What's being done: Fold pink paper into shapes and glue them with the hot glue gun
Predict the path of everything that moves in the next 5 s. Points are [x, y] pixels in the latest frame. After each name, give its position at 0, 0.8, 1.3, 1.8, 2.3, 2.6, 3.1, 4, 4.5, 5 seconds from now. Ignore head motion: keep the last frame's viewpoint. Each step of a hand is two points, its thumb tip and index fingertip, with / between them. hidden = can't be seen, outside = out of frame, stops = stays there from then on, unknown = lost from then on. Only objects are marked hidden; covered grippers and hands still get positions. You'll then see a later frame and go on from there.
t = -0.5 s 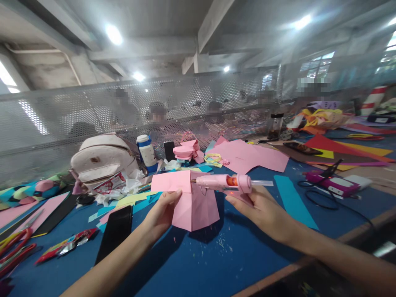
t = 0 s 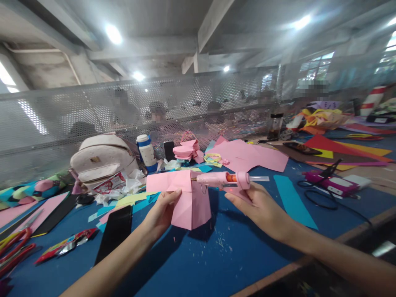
folded pink paper box: [187, 199] [185, 199] [188, 199] [187, 197] [188, 195] [186, 192] [185, 189] [172, 177] [182, 180] hidden
pink hot glue gun: [231, 180] [232, 177] [234, 182] [232, 187] [232, 190] [233, 192] [241, 165] [236, 173] [226, 177] [226, 177]
left hand: [183, 189]/[183, 198] [183, 190]/[182, 199] [184, 190]/[180, 199] [183, 189]/[180, 197] [180, 189]/[171, 204] [180, 189]/[177, 196] [180, 186]/[178, 192] [175, 189]/[172, 191] [183, 194]/[180, 191] unknown
right hand: [226, 193]/[225, 195] [227, 191]/[224, 193] [227, 195]/[220, 191] [228, 199]/[226, 203] [228, 202]/[231, 209] [230, 204]/[227, 206] [237, 174]/[238, 180] [236, 181]/[236, 183] [248, 180]/[247, 180] [217, 194]/[206, 166]

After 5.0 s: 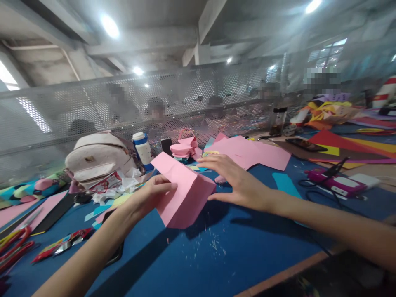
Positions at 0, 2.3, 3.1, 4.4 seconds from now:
right hand: [208, 197]/[197, 168] [209, 196]/[206, 198] [206, 198]/[208, 207] [207, 198]/[208, 209]

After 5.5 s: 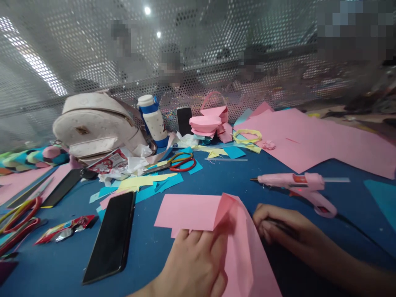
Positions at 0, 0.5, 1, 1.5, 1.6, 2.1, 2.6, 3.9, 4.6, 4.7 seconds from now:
folded pink paper box: [237, 244] [214, 245] [184, 247] [200, 244] [219, 278] [227, 229] [238, 247] [269, 219] [221, 230] [220, 228]
right hand: [261, 223]/[255, 232] outside outside [287, 239]/[272, 223] [279, 253]/[258, 197] [256, 248]/[247, 237] [263, 258]/[263, 247] [320, 273]/[260, 237] unknown

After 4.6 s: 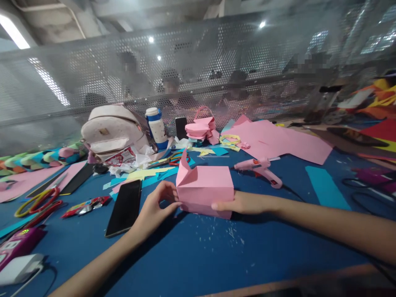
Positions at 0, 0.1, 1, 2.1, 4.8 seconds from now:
left hand: [182, 201]/[178, 191] [183, 202]/[178, 200] [166, 222]/[186, 207] [165, 220]/[186, 206] [183, 218]/[189, 199]

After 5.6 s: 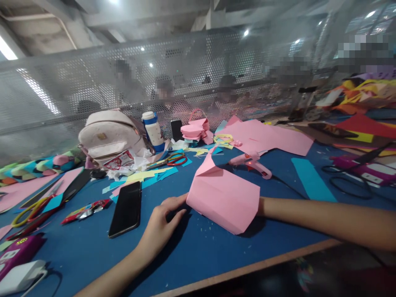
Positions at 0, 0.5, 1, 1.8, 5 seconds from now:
folded pink paper box: hidden hidden [217, 196] [209, 187] [214, 194]
left hand: [185, 208]/[193, 195] [185, 211]/[195, 203] [186, 218]/[186, 219] [197, 234]/[203, 216] [177, 203]/[178, 205]

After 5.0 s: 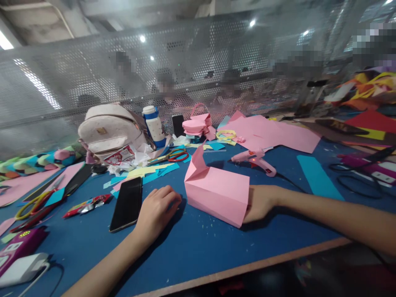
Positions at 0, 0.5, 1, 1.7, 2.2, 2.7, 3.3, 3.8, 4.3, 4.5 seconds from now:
folded pink paper box: [217, 191] [213, 184] [212, 177] [212, 174] [212, 173] [216, 171] [216, 170] [217, 170] [219, 173] [198, 180]
left hand: [178, 200]/[179, 202] [185, 202]/[188, 203] [185, 199]/[186, 202] [192, 205]/[193, 204] [187, 197]/[189, 200] [187, 191]/[182, 195] [184, 186]/[177, 198] unknown
right hand: [225, 215]/[222, 212] [223, 213]/[219, 213] [222, 202]/[226, 207] [222, 199]/[220, 200] [221, 199]/[222, 201] [223, 194]/[220, 196] [222, 193]/[215, 190] [223, 192]/[216, 192] [228, 200]/[214, 189] [214, 221]/[217, 221]

